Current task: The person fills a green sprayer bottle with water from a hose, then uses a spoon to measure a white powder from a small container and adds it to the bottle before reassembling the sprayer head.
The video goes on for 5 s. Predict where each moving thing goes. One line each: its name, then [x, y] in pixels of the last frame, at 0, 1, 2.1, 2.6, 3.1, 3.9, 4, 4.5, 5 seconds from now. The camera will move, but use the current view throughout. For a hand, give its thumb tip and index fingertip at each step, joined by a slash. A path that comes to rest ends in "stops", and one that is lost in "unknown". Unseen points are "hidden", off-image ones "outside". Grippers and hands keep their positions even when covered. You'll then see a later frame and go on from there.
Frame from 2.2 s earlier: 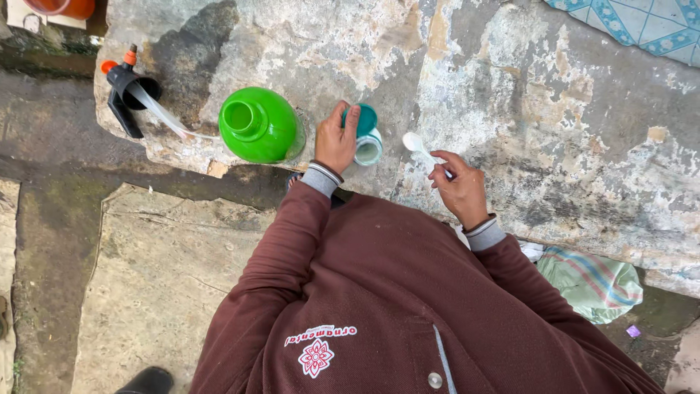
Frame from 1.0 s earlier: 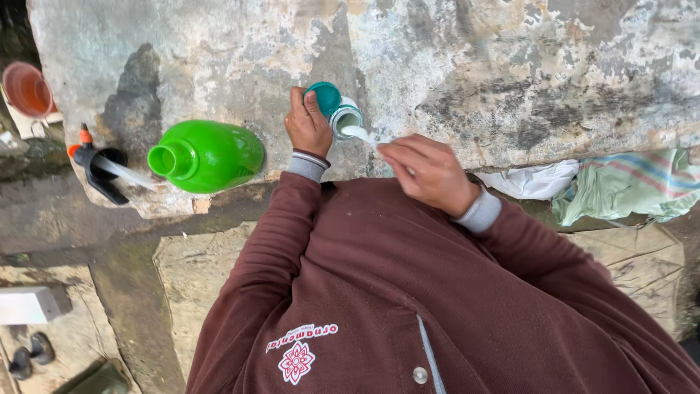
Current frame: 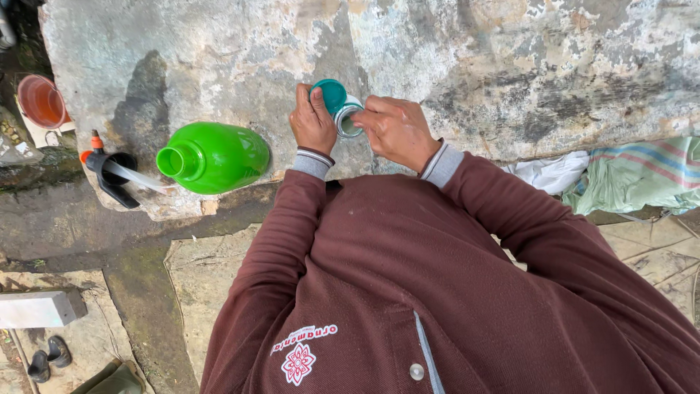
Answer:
small white powder container with teal flip lid: [346, 114] [342, 110] [340, 109] [342, 104] [345, 99] [347, 100] [346, 101] [340, 102] [333, 97]
white plastic spoon: [358, 118] [371, 110] [355, 118] [361, 113] [359, 110] [355, 106] [359, 100] [375, 103] [371, 97]
left hand: [316, 90]/[318, 98] [310, 85]/[312, 95] [313, 81]/[315, 91] [320, 75]/[320, 85] [324, 69]/[322, 80] [324, 69]/[322, 79] [320, 69]/[319, 80] [311, 70]/[312, 81] [300, 66]/[304, 80]
right hand: [364, 129]/[356, 123] [386, 97]/[378, 100] [358, 134]/[355, 122] [356, 117]/[353, 108] [367, 121]/[360, 108] [365, 105]/[357, 105] [370, 96]/[364, 97] [402, 91]/[394, 92] [409, 88]/[400, 87]

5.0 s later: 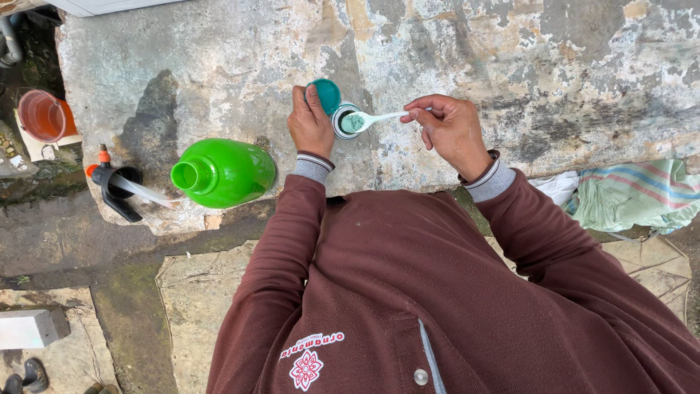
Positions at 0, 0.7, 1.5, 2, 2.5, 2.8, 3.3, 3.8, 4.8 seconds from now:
small white powder container with teal flip lid: [343, 116] [311, 121] [295, 135] [295, 135] [295, 135] [295, 135] [315, 110] [318, 107] [327, 113]
white plastic spoon: [378, 117] [295, 112] [191, 137] [174, 159] [166, 158] [277, 77] [379, 88] [372, 80] [502, 260]
left hand: [310, 86]/[313, 99] [310, 110]/[288, 96] [300, 217]/[290, 208] [294, 219]/[284, 210] [291, 221]/[281, 214] [305, 198]/[293, 186] [314, 109]/[302, 88] [305, 92]/[300, 79] [343, 10]/outside
right hand: [414, 109]/[406, 108] [339, 86]/[331, 87] [196, 105]/[193, 105] [168, 140]/[171, 136] [153, 128]/[157, 129] [297, 37]/[297, 41] [416, 67]/[408, 67] [418, 62]/[413, 64] [540, 286]/[536, 282]

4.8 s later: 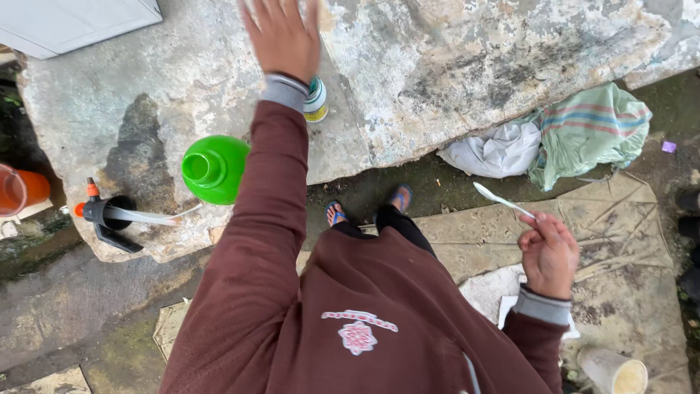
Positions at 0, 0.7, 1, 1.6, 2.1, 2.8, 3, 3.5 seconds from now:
small white powder container with teal flip lid: [315, 101] [318, 99] [322, 100] [332, 90] [332, 90] [506, 41] outside outside
white plastic spoon: [504, 201] [601, 200] [580, 193] [605, 176] [591, 169] outside outside outside
left hand: [314, 1]/outside [281, 42]/[288, 68] [280, 44]/[281, 65] [266, 16]/[264, 24] [274, 43]/[258, 22] [468, 54]/[443, 26] [630, 83]/[636, 42] outside
right hand: [544, 214]/[539, 211] [645, 214]/[637, 215] [624, 202]/[618, 201] [651, 187]/[643, 190] [636, 181]/[631, 185] outside outside outside

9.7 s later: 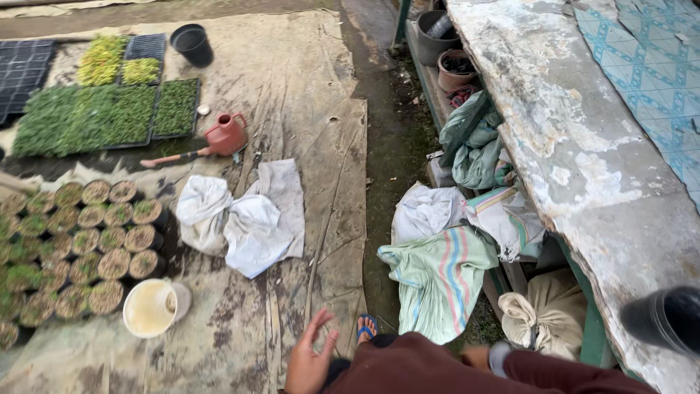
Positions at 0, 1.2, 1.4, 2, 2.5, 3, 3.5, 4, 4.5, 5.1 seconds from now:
left hand: [335, 336]/[323, 311] outside outside outside outside outside outside outside outside outside
right hand: [449, 341]/[448, 331] outside outside unknown

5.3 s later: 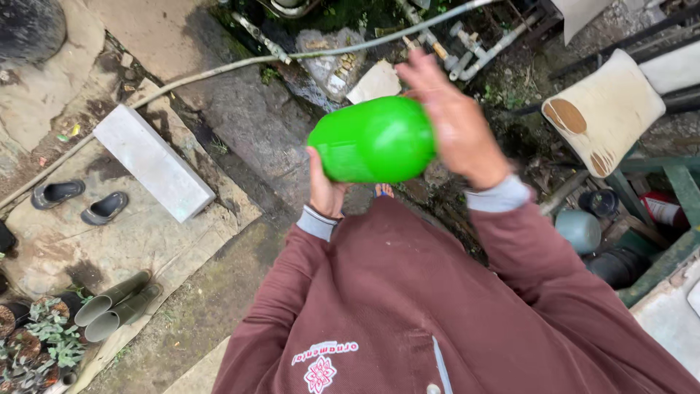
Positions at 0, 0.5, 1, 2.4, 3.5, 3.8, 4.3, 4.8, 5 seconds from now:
green sprayer bottle: [373, 140] [366, 125] [347, 118] [389, 149] [350, 147] [343, 150] [320, 157] [322, 89] [344, 14]
left hand: [307, 147]/[340, 129] [287, 155]/[324, 129] [282, 150]/[325, 122] [322, 136]/[363, 126] [295, 129]/[333, 101] [287, 131]/[331, 107] [276, 125]/[324, 104] [290, 97]/[302, 87] outside
right hand: [438, 97]/[413, 69] [435, 72]/[407, 49] [415, 76]/[385, 45] [388, 88]/[376, 79] [336, 248]/[314, 164] [321, 251]/[296, 173] [294, 268]/[265, 196] [319, 77]/[320, 49] outside

